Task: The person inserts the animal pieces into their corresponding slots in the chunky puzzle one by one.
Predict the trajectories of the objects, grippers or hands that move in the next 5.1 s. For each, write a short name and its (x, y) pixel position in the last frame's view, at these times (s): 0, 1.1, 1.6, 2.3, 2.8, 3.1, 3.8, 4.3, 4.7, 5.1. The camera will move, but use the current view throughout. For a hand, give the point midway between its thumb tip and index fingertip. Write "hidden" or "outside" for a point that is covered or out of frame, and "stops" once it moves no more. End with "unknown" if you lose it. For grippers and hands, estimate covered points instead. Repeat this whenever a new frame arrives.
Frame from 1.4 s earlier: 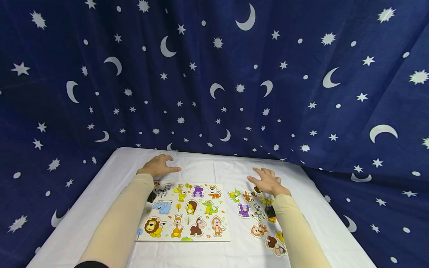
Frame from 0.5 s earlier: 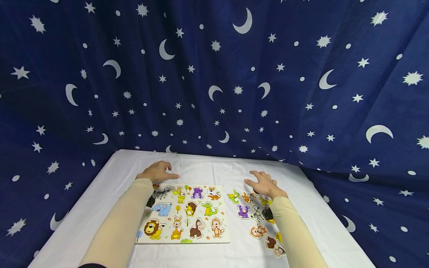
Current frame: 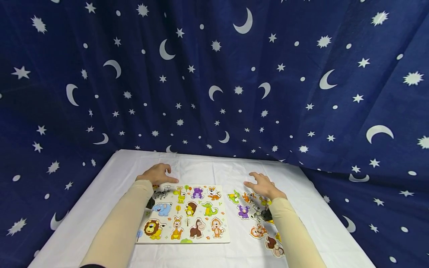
left hand: (177, 179) (176, 188) (173, 189) (167, 189) (164, 190) (162, 191) (162, 191) stops
right hand: (252, 180) (250, 183) (247, 186) (245, 189) (242, 191) (241, 192) (240, 196) stops

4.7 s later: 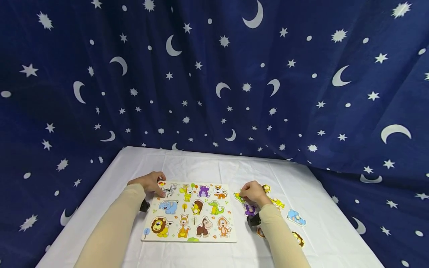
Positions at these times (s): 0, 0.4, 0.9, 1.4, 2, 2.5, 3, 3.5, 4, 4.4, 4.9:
green crocodile puzzle piece: (240, 197) (240, 196) (241, 197) (241, 197) (241, 196) (239, 197) (238, 196) (235, 196) (233, 196) (230, 197) (227, 198)
right hand: (246, 197) (246, 197) (246, 197) (246, 197) (246, 197) (245, 197) (244, 196) (240, 196) (239, 197) (235, 198) (232, 198)

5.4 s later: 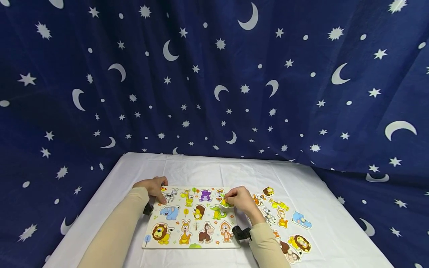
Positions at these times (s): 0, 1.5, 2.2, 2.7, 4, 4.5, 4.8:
green crocodile puzzle piece: (225, 203) (220, 208) (218, 211) stops
right hand: (230, 202) (225, 209) (223, 212) (222, 213) stops

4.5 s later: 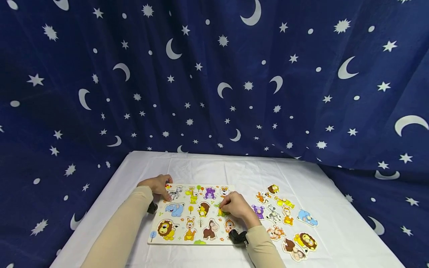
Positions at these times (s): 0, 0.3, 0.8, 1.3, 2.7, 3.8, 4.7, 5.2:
right hand: (226, 212) (226, 213) (226, 212) (233, 205) (262, 213) (262, 218) (259, 216) (257, 215)

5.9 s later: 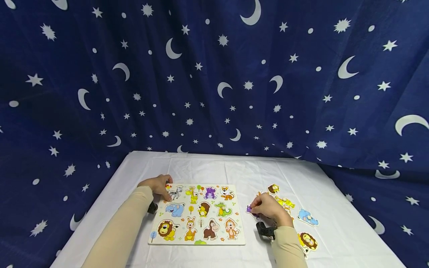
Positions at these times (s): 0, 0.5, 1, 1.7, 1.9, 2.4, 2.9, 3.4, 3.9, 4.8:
purple hippo puzzle piece: (252, 210) (253, 210) (252, 211) (248, 206) (247, 204) (237, 196) (227, 192) (223, 191) (218, 192) (212, 193)
right hand: (256, 215) (258, 216) (257, 214) (252, 207) (250, 204) (239, 196) (230, 191) (226, 188) (221, 191) (215, 192)

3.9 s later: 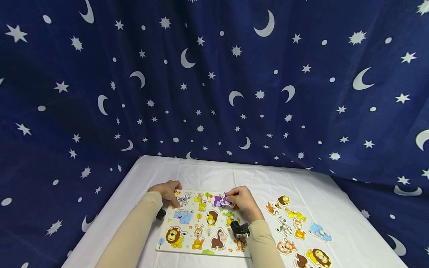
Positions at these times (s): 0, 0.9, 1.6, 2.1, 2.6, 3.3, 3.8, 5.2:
purple hippo puzzle piece: (227, 200) (221, 201) stops
right hand: (230, 199) (224, 200) (222, 201) (221, 202) (221, 202) (221, 203) (220, 203) (224, 201)

